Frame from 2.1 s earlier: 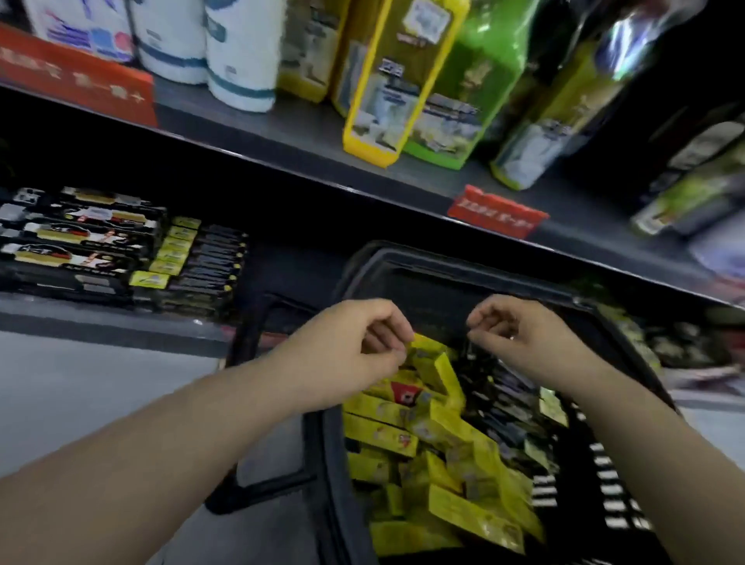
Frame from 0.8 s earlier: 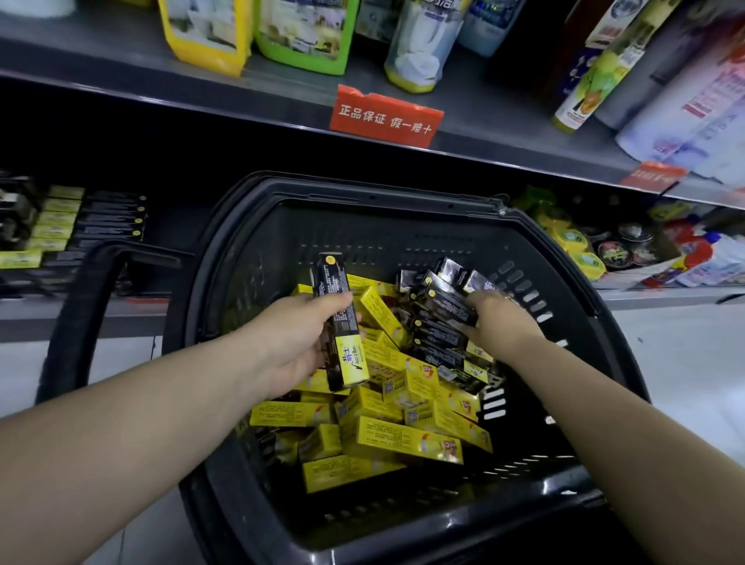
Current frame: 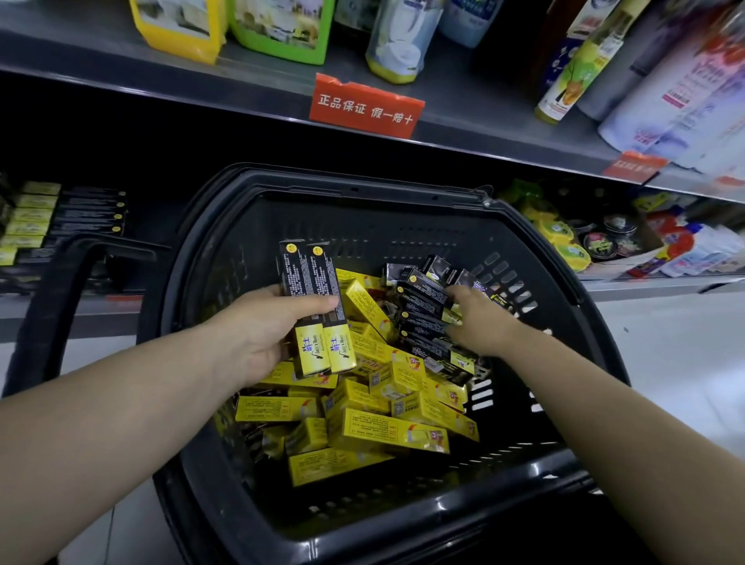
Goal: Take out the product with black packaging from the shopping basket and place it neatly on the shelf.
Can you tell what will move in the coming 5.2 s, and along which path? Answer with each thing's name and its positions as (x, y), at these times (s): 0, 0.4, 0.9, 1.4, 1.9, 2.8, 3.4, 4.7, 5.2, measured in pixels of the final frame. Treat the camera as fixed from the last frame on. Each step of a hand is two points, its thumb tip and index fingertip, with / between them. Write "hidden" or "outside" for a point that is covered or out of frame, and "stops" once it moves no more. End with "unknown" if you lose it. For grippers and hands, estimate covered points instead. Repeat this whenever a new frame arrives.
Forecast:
black and yellow slim box: (302, 309) (308, 312) (310, 315) (309, 315) (316, 316) (294, 300) outside outside outside
black and yellow slim box: (331, 306) (335, 312) (337, 314) (336, 312) (346, 318) (328, 303) outside outside outside
black and yellow slim box: hidden hidden hidden (411, 289) (374, 318) (359, 305) (21, 219) outside outside
black and yellow slim box: hidden hidden hidden hidden hidden (439, 283) (149, 229) (8, 205) (37, 220)
left hand: (340, 304)/(333, 291) (344, 309)/(334, 291) (348, 315)/(341, 303) (348, 306)/(343, 300) (375, 330)/(365, 307) (358, 322)/(336, 285) outside/(33, 230) outside outside
right hand: (447, 328)/(447, 290) (428, 305)/(432, 269) (434, 304)/(421, 257) (386, 253)/(409, 222) (362, 260)/(358, 265) (434, 252)/(442, 244) (144, 149)/(106, 147) (71, 212)/(45, 174) (78, 229)/(48, 213)

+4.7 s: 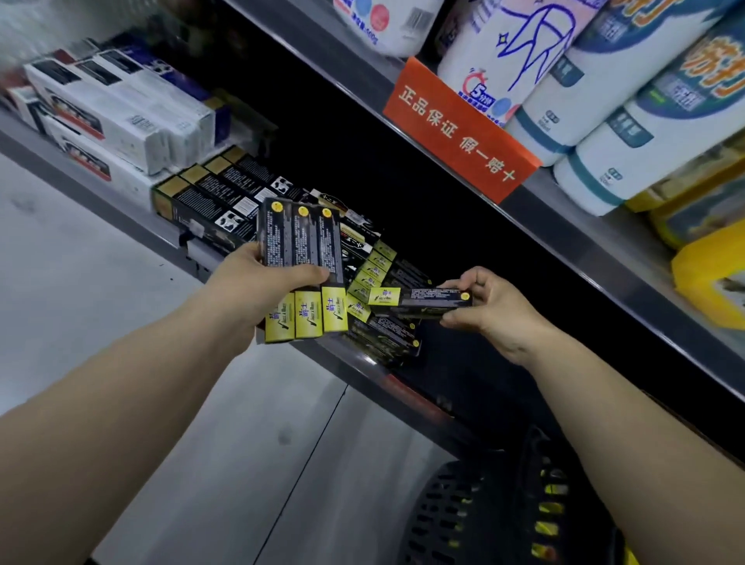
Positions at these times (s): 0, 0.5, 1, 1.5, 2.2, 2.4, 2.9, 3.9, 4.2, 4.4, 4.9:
black and yellow slim box: (277, 270) (277, 273) (277, 278) (324, 300) (313, 298) (316, 299) (337, 310) (335, 306) (352, 317) (395, 287) (384, 325)
black and yellow slim box: (306, 270) (304, 275) (303, 280) (349, 304) (336, 300) (339, 300) (363, 312) (392, 290) stops
black and yellow slim box: (332, 269) (330, 275) (328, 281) (377, 309) (397, 291) (394, 295) (394, 299) (394, 309) stops
black and yellow slim box: (419, 299) (400, 297) (382, 320) (383, 322) (384, 325) (384, 325) (384, 325) (384, 325) hidden hidden hidden
left hand: (329, 274)/(302, 255) (327, 277)/(300, 256) (327, 285)/(300, 261) (374, 318)/(360, 295) (359, 304)/(334, 285) (362, 305)/(338, 287) (386, 314)/(377, 312) (358, 283)/(356, 301) (376, 292)/(373, 305) (356, 264)/(353, 286) (363, 325)/(367, 332)
right hand: (443, 320)/(458, 291) (416, 316)/(404, 291) (391, 354)/(387, 297) (370, 276)/(365, 246) (406, 296)/(411, 302) (397, 320)/(404, 300) (373, 267)/(362, 246) (408, 297)/(418, 284) (364, 323)/(346, 255) (401, 300)/(399, 275) (424, 291)/(414, 270)

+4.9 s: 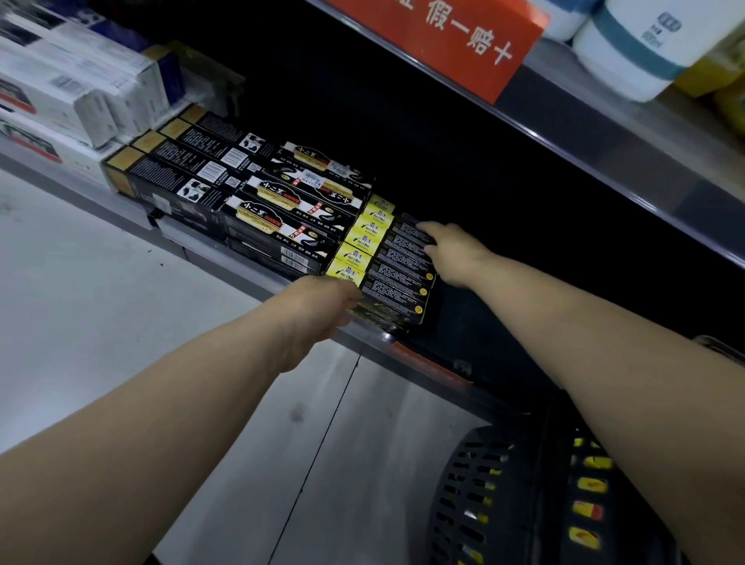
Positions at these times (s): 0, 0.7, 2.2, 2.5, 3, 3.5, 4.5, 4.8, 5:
black and yellow slim box: hidden hidden outside outside outside outside outside outside (594, 489)
black and yellow slim box: hidden hidden hidden hidden outside outside outside outside (714, 540)
black and yellow slim box: hidden hidden hidden hidden hidden hidden outside outside (739, 500)
left hand: (352, 291)/(361, 299) (472, 283)/(484, 275) outside outside outside outside outside outside outside/(685, 466)
right hand: (428, 246)/(416, 224) (496, 279)/(488, 256) outside outside outside outside outside outside (737, 402)/(664, 323)

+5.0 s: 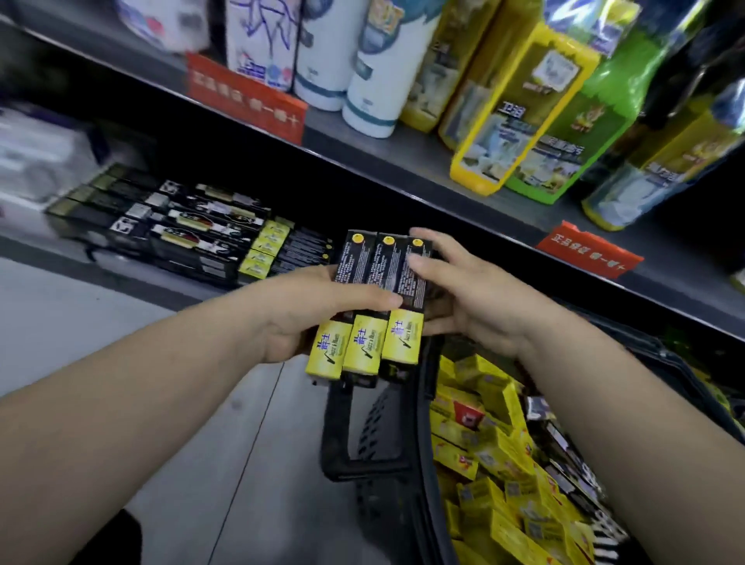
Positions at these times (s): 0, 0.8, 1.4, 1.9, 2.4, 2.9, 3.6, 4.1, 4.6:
black and yellow slim box: (341, 304) (209, 273) (247, 282) (240, 275) (231, 268) (243, 269) (274, 257) (287, 266) (288, 267)
black and yellow slim box: (376, 304) (220, 252) (258, 262) (249, 254) (286, 238) (306, 222) (285, 214) stops
black and yellow slim box: (409, 302) (319, 207) (310, 233) (301, 228) (290, 225) stops
left hand: (400, 311)/(398, 299) (243, 248)/(231, 248) (275, 266)/(264, 260) (262, 262)/(257, 256) (252, 245)/(252, 255) (257, 250)/(240, 247) (253, 242)/(248, 236) (240, 299)/(249, 290) (248, 269)/(258, 274)
right hand: (401, 260)/(395, 242) (324, 195)/(337, 194) (312, 235)/(315, 233) (313, 239)/(307, 212) (309, 249)/(310, 230) (331, 229)/(328, 222) (284, 268)/(290, 248) (298, 291)/(307, 264) (298, 300)/(302, 263)

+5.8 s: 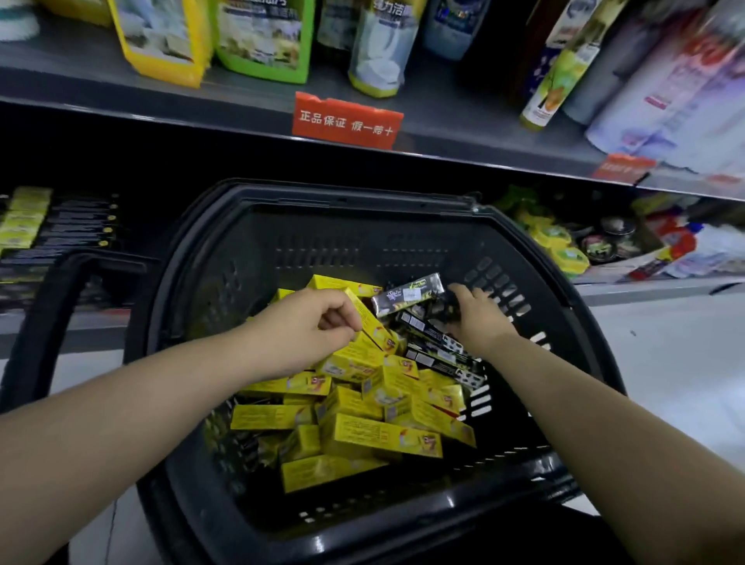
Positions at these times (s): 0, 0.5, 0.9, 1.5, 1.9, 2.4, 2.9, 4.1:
black and yellow slim box: hidden (361, 322) (322, 307) (331, 303) (326, 296) (320, 288) (299, 296) (296, 278)
black and yellow slim box: hidden hidden hidden (363, 301) (357, 294) (379, 283) (325, 299) (322, 275)
black and yellow slim box: (407, 295) (407, 295) (407, 295) (407, 295) (402, 294) (397, 294) (394, 294) (343, 280)
left hand: (355, 330)/(364, 332) (365, 295)/(365, 283) (342, 297)/(342, 297) (347, 293)/(352, 296) (343, 286)/(343, 284) (336, 274)/(346, 278) (334, 303)/(329, 288) (324, 262)/(320, 261)
right hand: (442, 324)/(452, 287) (356, 267)/(370, 267) (451, 360)/(454, 346) (361, 317)/(347, 312) (346, 316)/(346, 296) (359, 255)/(339, 280) (410, 295)/(414, 262) (337, 281)/(342, 276)

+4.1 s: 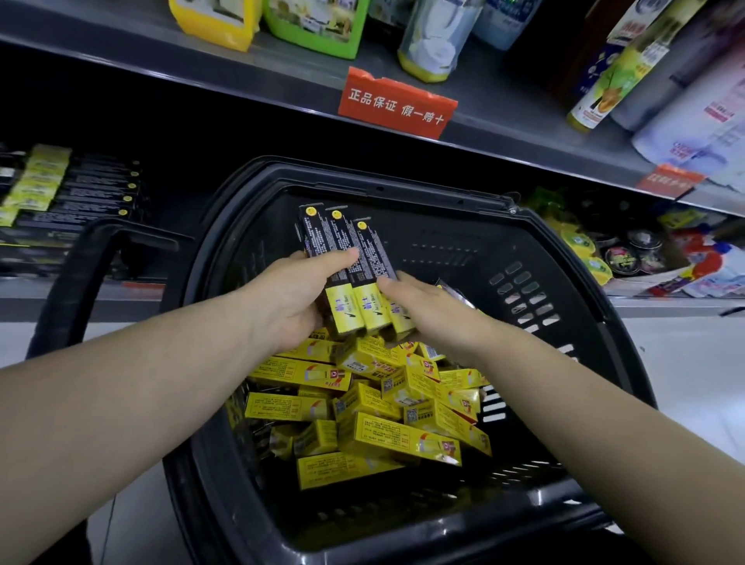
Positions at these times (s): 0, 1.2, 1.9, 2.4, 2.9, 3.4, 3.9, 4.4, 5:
black and yellow slim box: (329, 269) (308, 260) outside outside outside outside outside outside outside
black and yellow slim box: (356, 269) (340, 265) outside outside outside outside outside outside outside
black and yellow slim box: (384, 277) (362, 263) outside outside outside outside outside outside outside
black and yellow slim box: hidden (412, 273) (102, 195) (66, 152) (72, 209) (62, 203) (72, 204) (65, 173) (53, 181)
left hand: (362, 256)/(354, 254) (368, 262)/(331, 245) outside outside outside outside outside outside outside
right hand: (372, 277)/(373, 270) (414, 231)/(378, 247) (34, 138)/(53, 146) (66, 117)/(91, 132) (55, 194)/(96, 199) (91, 248)/(76, 189) (107, 220)/(78, 193) (86, 165)/(69, 166) (47, 212)/(69, 196)

